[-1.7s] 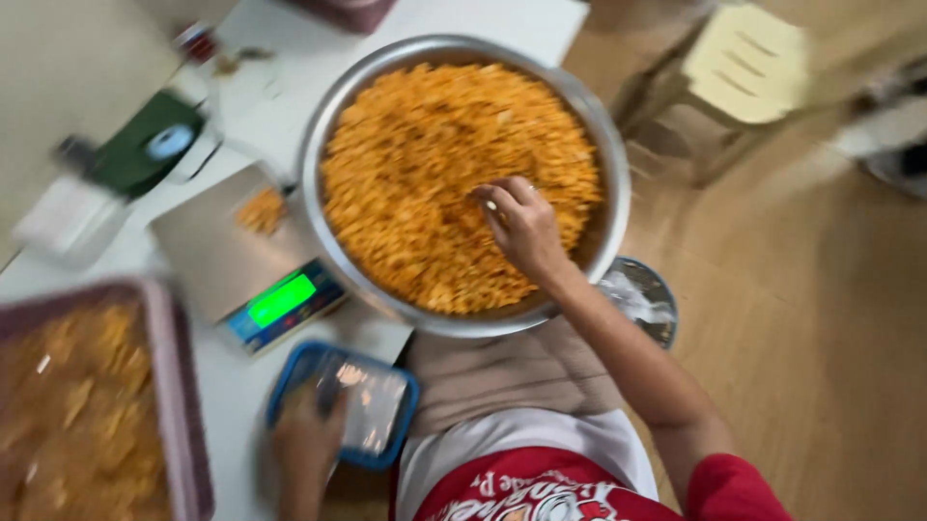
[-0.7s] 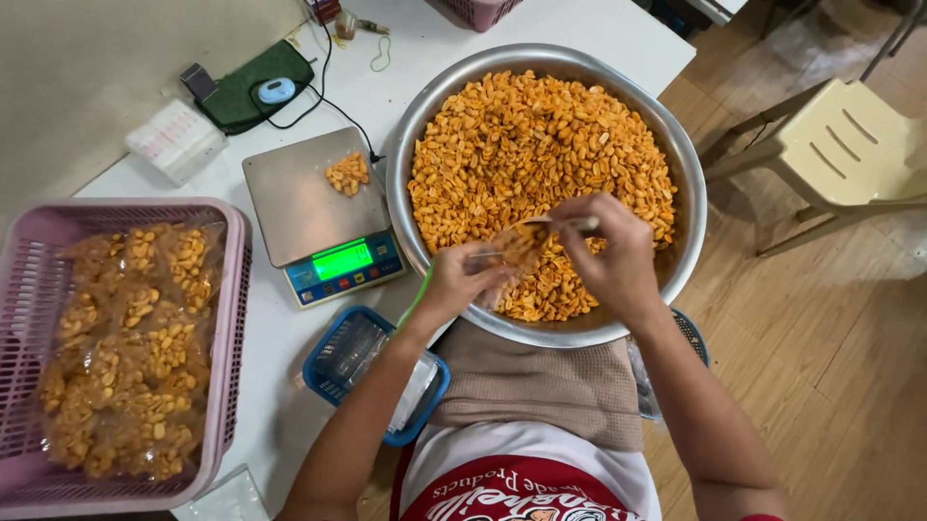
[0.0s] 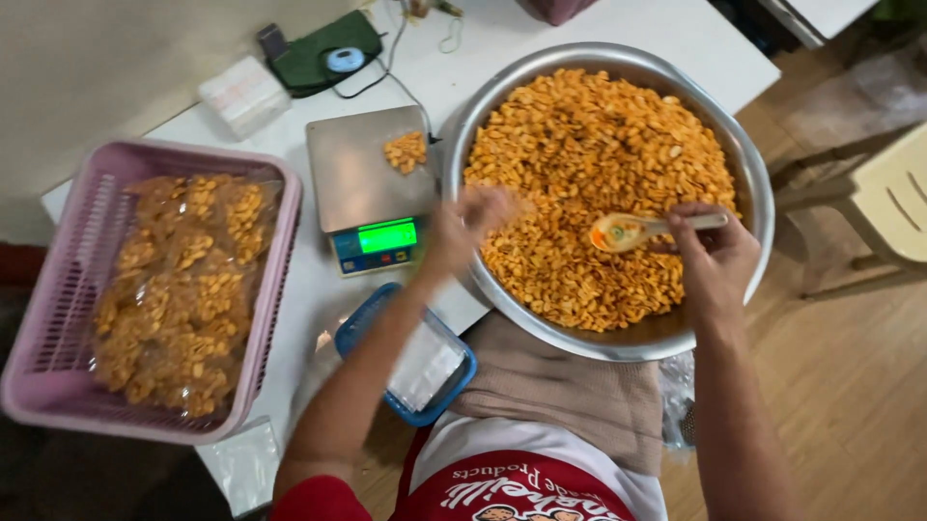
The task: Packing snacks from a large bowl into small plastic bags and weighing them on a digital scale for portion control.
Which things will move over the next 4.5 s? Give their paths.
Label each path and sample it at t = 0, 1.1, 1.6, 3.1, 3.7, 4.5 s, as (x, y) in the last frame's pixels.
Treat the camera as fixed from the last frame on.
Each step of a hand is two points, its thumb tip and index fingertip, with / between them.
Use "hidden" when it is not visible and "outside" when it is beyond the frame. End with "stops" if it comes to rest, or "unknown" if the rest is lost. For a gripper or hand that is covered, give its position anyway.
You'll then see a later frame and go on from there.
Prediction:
white patterned soup spoon: (645, 229) (596, 238) (561, 247) (630, 237) (572, 239) (595, 235)
small clear snack bag: (492, 210) (342, 156) (342, 156) (342, 156) (347, 180) (154, 233)
left hand: (496, 204)/(503, 201) (325, 298)/(300, 273) (390, 313)/(393, 319) (427, 163)/(423, 160) (339, 160)/(339, 154) (189, 230)/(177, 239)
right hand: (663, 215)/(669, 210) (617, 220)/(618, 219) (560, 247)/(559, 242) (656, 225)/(658, 224) (594, 226)/(591, 221) (609, 225)/(608, 218)

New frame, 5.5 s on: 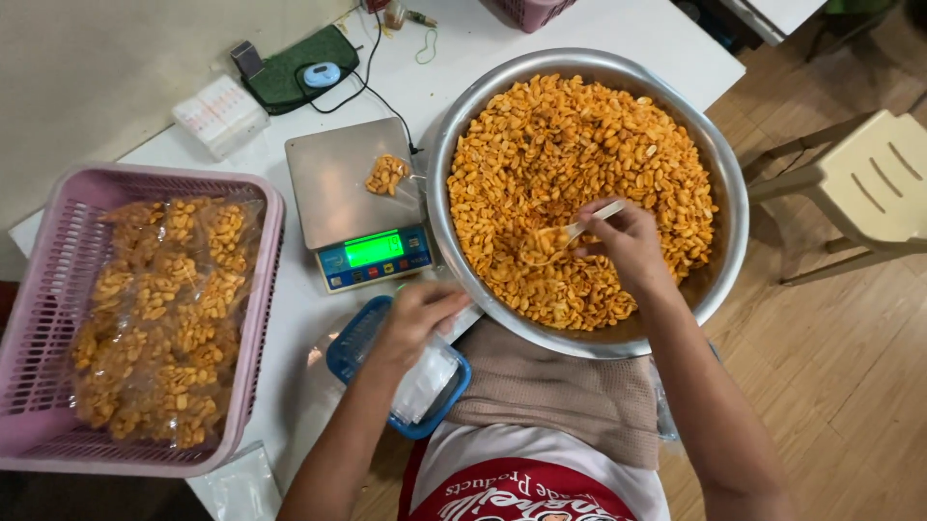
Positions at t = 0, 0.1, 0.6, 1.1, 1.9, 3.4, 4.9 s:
white patterned soup spoon: (569, 232) (593, 219) (596, 222) (619, 223) (593, 258) (579, 221) (573, 263)
small clear snack bag: (388, 177) (388, 177) (388, 177) (388, 177) (193, 163) hidden hidden
small clear snack bag: (455, 316) (485, 299) (552, 253) (464, 193) (323, 179) (323, 179) (326, 165)
small clear snack bag: hidden hidden hidden hidden hidden (541, 249) (379, 164)
left hand: (463, 295)/(468, 294) (502, 287)/(500, 281) (554, 280)/(547, 240) (455, 195)/(458, 190) (173, 148)/(186, 146) (540, 273)/(533, 255) (297, 185)/(305, 174)
right hand: (582, 218)/(583, 213) (599, 209)/(601, 201) (612, 223)/(608, 219) (641, 207)/(646, 202) (610, 242)/(612, 240) (588, 220)/(588, 212) (589, 254)/(589, 248)

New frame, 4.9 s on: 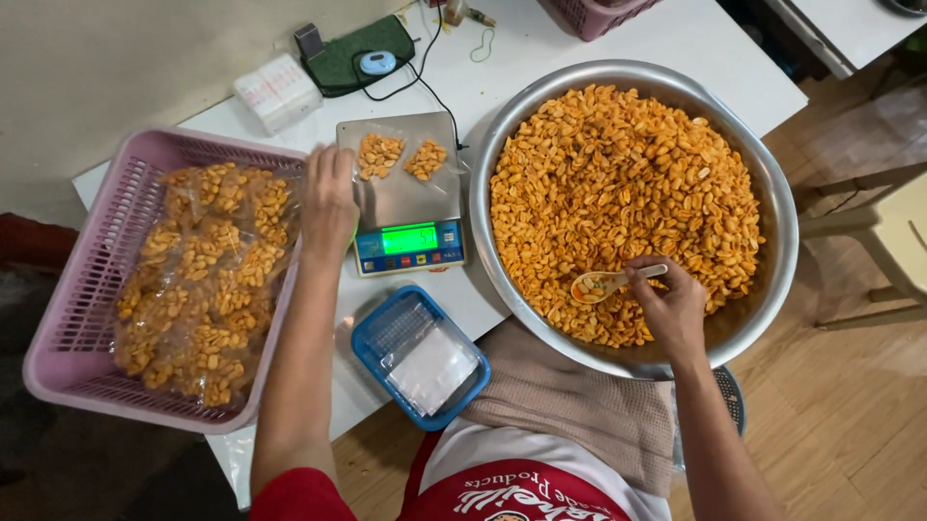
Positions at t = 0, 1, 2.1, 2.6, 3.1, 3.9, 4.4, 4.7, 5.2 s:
white patterned soup spoon: (611, 281) (612, 283) (620, 282) (622, 279) (622, 277) (601, 274) (634, 275) hidden hidden
small clear snack bag: (377, 156) (570, 278) (575, 264) (582, 284) (592, 304) hidden hidden hidden hidden
left hand: (347, 172)/(356, 162) (570, 279)/(575, 249) (572, 260)/(571, 250) (579, 263)/(588, 264) (590, 275)/(600, 287) (511, 367)/(520, 358) (372, 331)/(362, 310) (424, 346)/(412, 340) (383, 330)/(393, 321)
right hand: (629, 273)/(629, 267) (625, 273)/(630, 268) (626, 272)/(630, 267) (626, 272)/(632, 266) (629, 273)/(634, 267) (622, 269)/(625, 262) (662, 269)/(657, 269) (777, 257)/(763, 258) (700, 282)/(694, 277)

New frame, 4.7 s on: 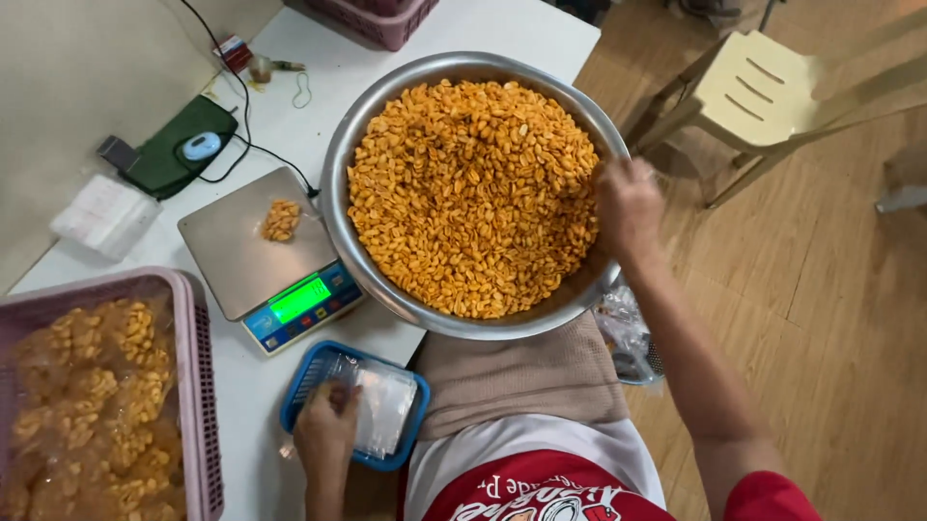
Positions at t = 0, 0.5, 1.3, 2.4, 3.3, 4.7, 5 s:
white patterned soup spoon: hidden hidden (511, 248) (505, 208) (523, 238) (526, 227) (536, 244)
small clear snack bag: (282, 220) (282, 220) (282, 220) (282, 220) (282, 220) (374, 264) (37, 393)
small clear snack bag: hidden (329, 378) (373, 343) (477, 259) (247, 217) (226, 235) (226, 235)
left hand: (358, 389)/(345, 389) (311, 392)/(319, 379) (366, 334)/(369, 325) (482, 273)/(477, 244) (240, 216)/(242, 220) (356, 276)/(352, 273) (71, 384)/(34, 387)
right hand: (603, 176)/(596, 181) (559, 222)/(553, 220) (506, 248)/(510, 247) (521, 189)/(518, 184) (536, 225)/(535, 219) (541, 205)/(541, 210) (549, 226)/(550, 220)

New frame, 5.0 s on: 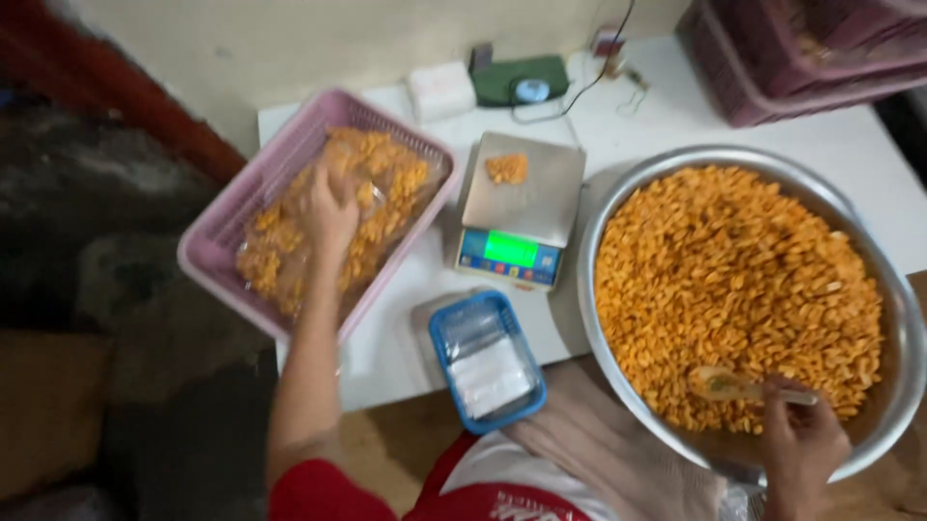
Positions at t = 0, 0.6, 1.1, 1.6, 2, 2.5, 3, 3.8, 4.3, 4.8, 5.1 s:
white patterned soup spoon: (742, 388) (698, 343) (722, 348) (765, 345) (807, 344) (680, 342) (701, 343) (767, 365) (704, 287) (682, 329) (754, 327)
small clear snack bag: (507, 169) (507, 169) (507, 169) (507, 169) (507, 169) (514, 169) (541, 198) (354, 170) hidden hidden hidden
small clear snack bag: hidden hidden (604, 333) (705, 345) (686, 320) (573, 191) stops
small clear snack bag: hidden hidden hidden hidden hidden hidden hidden hidden hidden (538, 318) (636, 331)
left hand: (366, 189)/(348, 173) (495, 341)/(492, 340) (604, 342)/(604, 339) (701, 362)/(713, 343) (680, 316)/(682, 311) (517, 200)/(528, 179) (546, 178)/(560, 177) (345, 182)/(357, 172) (509, 360)/(490, 341) (533, 312)/(541, 310) (650, 346)/(646, 329)
right hand: (774, 386)/(778, 382) (687, 341)/(687, 332) (745, 341)/(747, 337) (761, 350)/(758, 339) (822, 353)/(818, 345) (704, 340)/(699, 333) (727, 342)/(727, 336) (786, 372)/(785, 366) (703, 290)/(696, 284) (686, 328)/(687, 323) (779, 322)/(783, 316)

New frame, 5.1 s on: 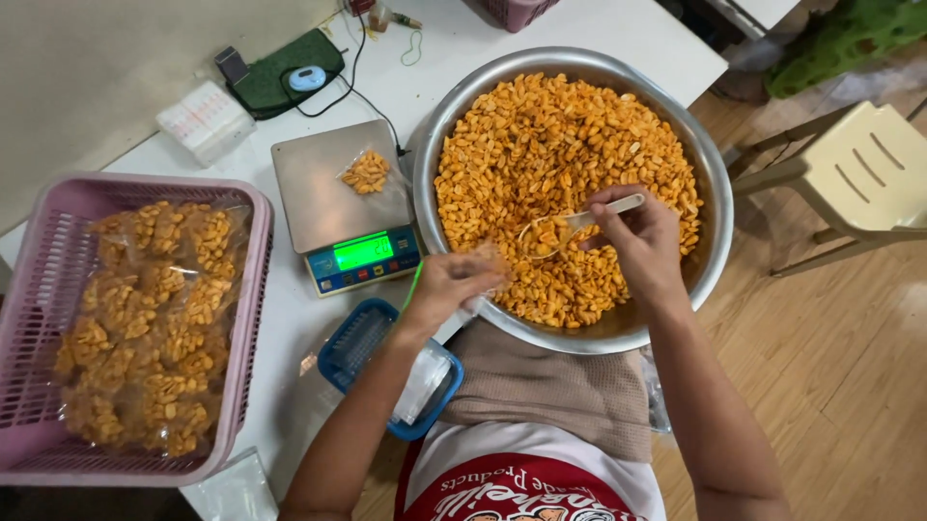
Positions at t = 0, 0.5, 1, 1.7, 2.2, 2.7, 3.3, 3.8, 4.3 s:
white patterned soup spoon: (574, 223) (590, 216) (600, 237) (586, 286) (584, 284) (588, 224) (509, 199) (550, 209) (507, 217)
small clear snack bag: (366, 174) (366, 174) (366, 174) (427, 232) (524, 263) (553, 331) (97, 412) hidden hidden
small clear snack bag: (485, 278) (536, 258) (352, 163) (300, 175) stops
left hand: (507, 281)/(500, 266) (535, 277)/(534, 238) (362, 157)/(363, 156) (427, 225)/(416, 188) (521, 281)/(526, 237) (544, 300)/(547, 312) (122, 434)/(116, 415) (395, 348)/(377, 329) (415, 351)/(395, 335)
right hand: (589, 209)/(591, 201) (611, 209)/(611, 204) (624, 226)/(622, 224) (603, 280)/(603, 273) (600, 279)/(602, 273) (588, 215)/(586, 212) (526, 190)/(521, 184) (564, 196)/(559, 190) (518, 205)/(518, 200)

